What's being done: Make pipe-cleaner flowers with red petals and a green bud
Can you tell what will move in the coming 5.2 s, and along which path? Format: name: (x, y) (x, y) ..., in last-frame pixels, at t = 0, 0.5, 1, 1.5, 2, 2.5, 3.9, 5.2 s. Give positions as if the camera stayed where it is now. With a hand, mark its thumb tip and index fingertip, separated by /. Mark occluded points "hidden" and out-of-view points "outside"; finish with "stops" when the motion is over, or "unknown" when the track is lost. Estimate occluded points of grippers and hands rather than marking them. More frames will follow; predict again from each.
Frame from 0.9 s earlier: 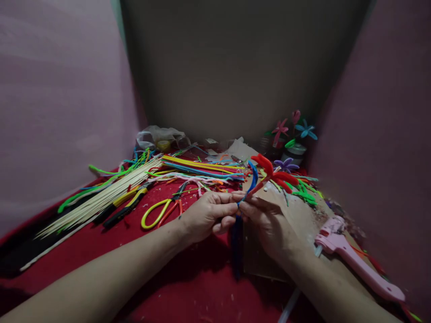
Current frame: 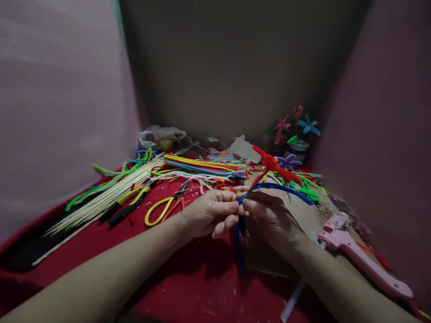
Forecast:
red pipe-cleaner flower with blue leaf: (267, 168) (258, 168) (268, 171) (265, 167) (266, 170) (265, 167) (263, 169) (268, 166)
right hand: (242, 202)/(235, 196) (240, 198)/(232, 196) (241, 197)/(234, 198) (242, 197)/(234, 195) (243, 198)/(238, 201) (245, 198)/(238, 200) (243, 195)/(240, 205) (243, 200)/(239, 206)

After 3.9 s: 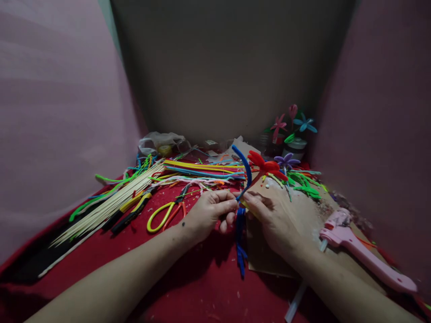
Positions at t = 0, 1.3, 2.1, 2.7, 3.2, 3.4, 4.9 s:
left hand: (240, 202)/(239, 210) (241, 201)/(241, 211) (241, 205)/(240, 212) (239, 204)/(237, 212) (243, 205)/(243, 216) (243, 211)/(242, 212) (241, 204)/(241, 212)
right hand: (242, 197)/(239, 207) (242, 202)/(239, 208) (242, 202)/(235, 198) (241, 203)/(235, 204) (244, 201)/(244, 201) (242, 201)/(243, 204) (242, 199)/(236, 206)

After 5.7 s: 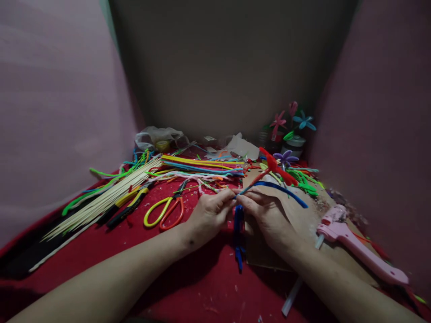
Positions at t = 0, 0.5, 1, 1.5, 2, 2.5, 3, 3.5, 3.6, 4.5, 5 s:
red pipe-cleaner flower with blue leaf: (270, 168) (269, 162) (267, 164) (263, 165) (254, 180) (263, 185) (264, 184) (261, 183) (262, 183) (259, 181) (259, 180)
scissors with yellow and orange handles: (168, 206) (168, 206) (168, 206) (168, 206) (168, 206) (167, 208) (161, 205) (151, 200) (158, 207) (210, 229) (214, 226)
yellow tape roll with white core: hidden hidden hidden (244, 204) (260, 210) stops
left hand: (237, 202)/(238, 207) (235, 199)/(237, 210) (235, 200)/(235, 209) (235, 192)/(235, 202) (240, 201)/(236, 214) (166, 213)/(164, 210) unknown
right hand: (238, 197)/(233, 201) (239, 198)/(231, 196) (239, 195)/(233, 197) (239, 191)/(235, 204) (247, 195)/(243, 205) (250, 199)/(249, 202) (251, 199)/(251, 203) stops

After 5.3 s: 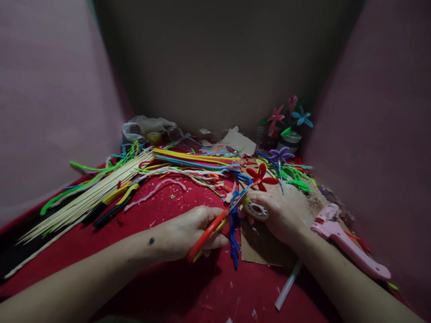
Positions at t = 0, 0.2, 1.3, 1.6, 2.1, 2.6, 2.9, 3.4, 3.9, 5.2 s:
red pipe-cleaner flower with blue leaf: (259, 180) (260, 180) (254, 183) (254, 183) (256, 184) (258, 181) (256, 184) (254, 183) (265, 168) (240, 172)
scissors with yellow and orange handles: (215, 224) (211, 223) (181, 200) (160, 209) stops
yellow tape roll with white core: (257, 209) (257, 209) (259, 209) (258, 211) (254, 215) (257, 222) (267, 224) (264, 231) stops
left hand: (233, 243)/(220, 238) (231, 237)/(215, 235) (190, 204)/(193, 197) (236, 195)/(246, 185) (240, 203)/(239, 211) (244, 224)/(242, 226) (235, 192)/(226, 195) (229, 200)/(224, 203) (230, 198)/(230, 203) (231, 196)/(225, 201)
right hand: (250, 199)/(249, 212) (251, 199)/(244, 207) (256, 197)/(240, 195) (256, 200)/(239, 200) (248, 210)/(238, 209) (252, 227)/(250, 210) (264, 227)/(253, 217) (255, 216)/(248, 219) (238, 194)/(234, 198) (226, 231)/(226, 238)

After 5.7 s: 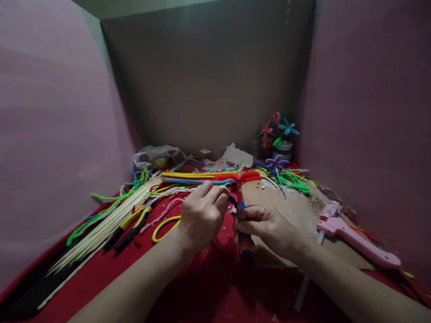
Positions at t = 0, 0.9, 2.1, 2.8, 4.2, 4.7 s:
red pipe-cleaner flower with blue leaf: (239, 179) (246, 178) (249, 178) (248, 163) (245, 167) (245, 167)
green pipe-cleaner bud: hidden hidden hidden hidden (290, 177) (279, 179)
left hand: (229, 200)/(228, 201) (231, 191)/(235, 200) (226, 187)/(228, 194) (246, 214)/(240, 224) (240, 208)/(236, 216) (242, 203)/(241, 206)
right hand: (235, 226)/(239, 237) (237, 215)/(239, 219) (249, 205)/(240, 204) (253, 175)/(255, 171) (292, 181)/(293, 177) (284, 178)/(278, 175)

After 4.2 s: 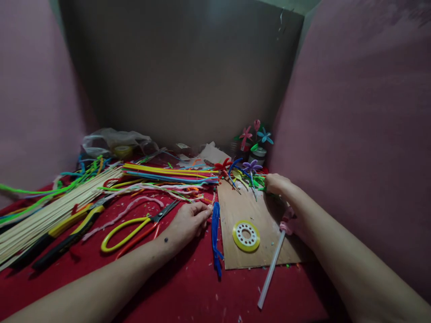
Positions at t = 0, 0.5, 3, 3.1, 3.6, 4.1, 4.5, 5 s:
green pipe-cleaner bud: (262, 182) (254, 184) (201, 196) stops
pink hot glue gun: (290, 222) (290, 222) (248, 183) (248, 192) (240, 201) stops
left hand: (216, 211)/(210, 220) (218, 207)/(217, 209) (207, 199)/(203, 204) (207, 199)/(203, 205) (209, 202)/(206, 209) (208, 202)/(206, 211) (209, 203)/(208, 211) (208, 203)/(204, 211)
right hand: (263, 186)/(264, 183) (258, 184)/(254, 180) (242, 195)/(238, 206) (242, 198)/(239, 207) (237, 209)/(232, 217) (236, 211)/(236, 221) (233, 211)/(222, 205) (232, 210)/(223, 206)

